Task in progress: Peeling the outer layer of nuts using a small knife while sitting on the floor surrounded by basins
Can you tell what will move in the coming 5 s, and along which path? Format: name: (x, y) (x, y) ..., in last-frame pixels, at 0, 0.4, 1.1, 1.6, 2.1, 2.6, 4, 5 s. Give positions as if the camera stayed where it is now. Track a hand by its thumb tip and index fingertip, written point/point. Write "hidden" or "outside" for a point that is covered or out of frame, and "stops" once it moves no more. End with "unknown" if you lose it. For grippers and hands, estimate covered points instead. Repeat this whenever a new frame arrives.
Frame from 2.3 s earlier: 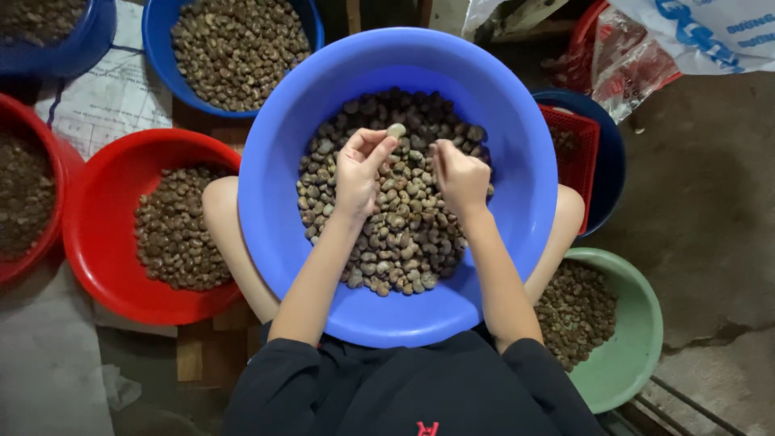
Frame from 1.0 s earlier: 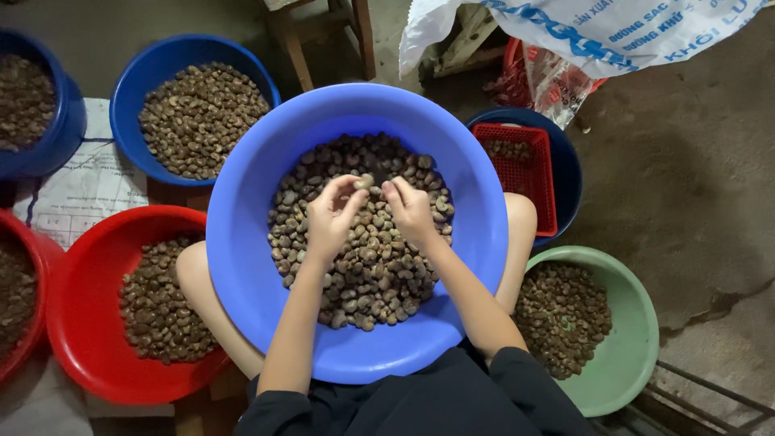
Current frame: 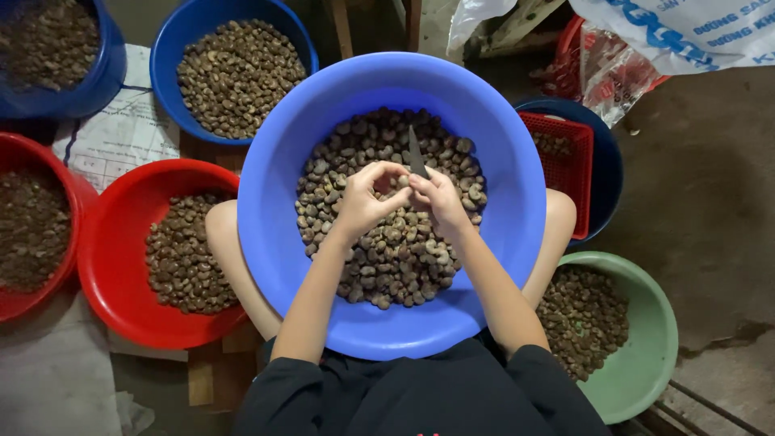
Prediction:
small dark knife: (417, 154) (422, 153) (429, 159) (558, 154) (402, 172) (411, 178) (412, 178) (424, 168)
cashew nut: (401, 180) (400, 163) (403, 173) hidden hidden hidden hidden hidden
cashew nut: hidden hidden hidden hidden (384, 168) (389, 176) (398, 168) (411, 182)
left hand: (412, 191)/(408, 175) (404, 173)/(406, 166) (413, 189)/(413, 182) (339, 211)/(335, 211) (391, 182)/(388, 164) (397, 189)/(392, 170) (397, 176)/(400, 167) (406, 191)/(403, 178)
right hand: (411, 175)/(404, 176) (422, 168)/(415, 178) (410, 176)/(423, 170) (537, 139)/(564, 139) (410, 181)/(412, 175) (425, 183)/(426, 184) (423, 179)/(425, 188) (412, 177)/(417, 185)

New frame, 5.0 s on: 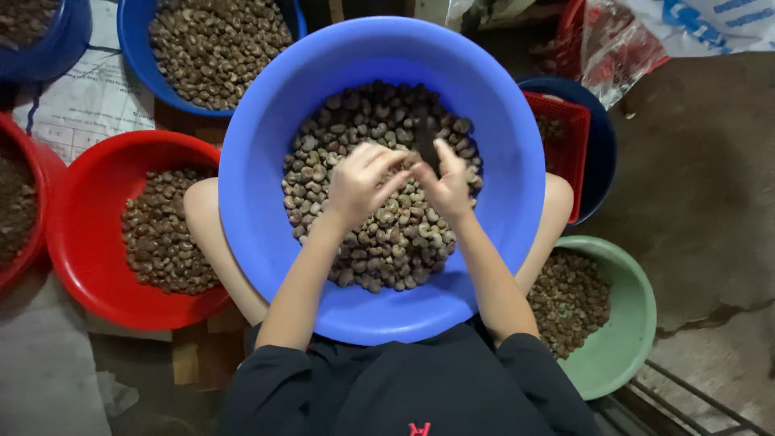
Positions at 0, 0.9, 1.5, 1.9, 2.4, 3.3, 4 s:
small dark knife: (426, 144) (545, 116) (456, 123) (432, 122) (437, 134) (437, 142) (414, 149)
cashew nut: hidden hidden hidden (416, 141) (402, 127) (416, 160) (387, 140)
left hand: (406, 168)/(404, 155) (374, 140)/(369, 138) (399, 149)/(396, 141) (416, 153)/(415, 143) (400, 144)/(405, 136) (416, 172)/(418, 153) (391, 149)/(386, 131)
right hand: (413, 153)/(418, 162) (524, 116)/(536, 107) (441, 130)/(449, 129) (428, 140)/(422, 149) (439, 143)/(446, 155) (421, 157)/(428, 162) (424, 153)/(436, 162)

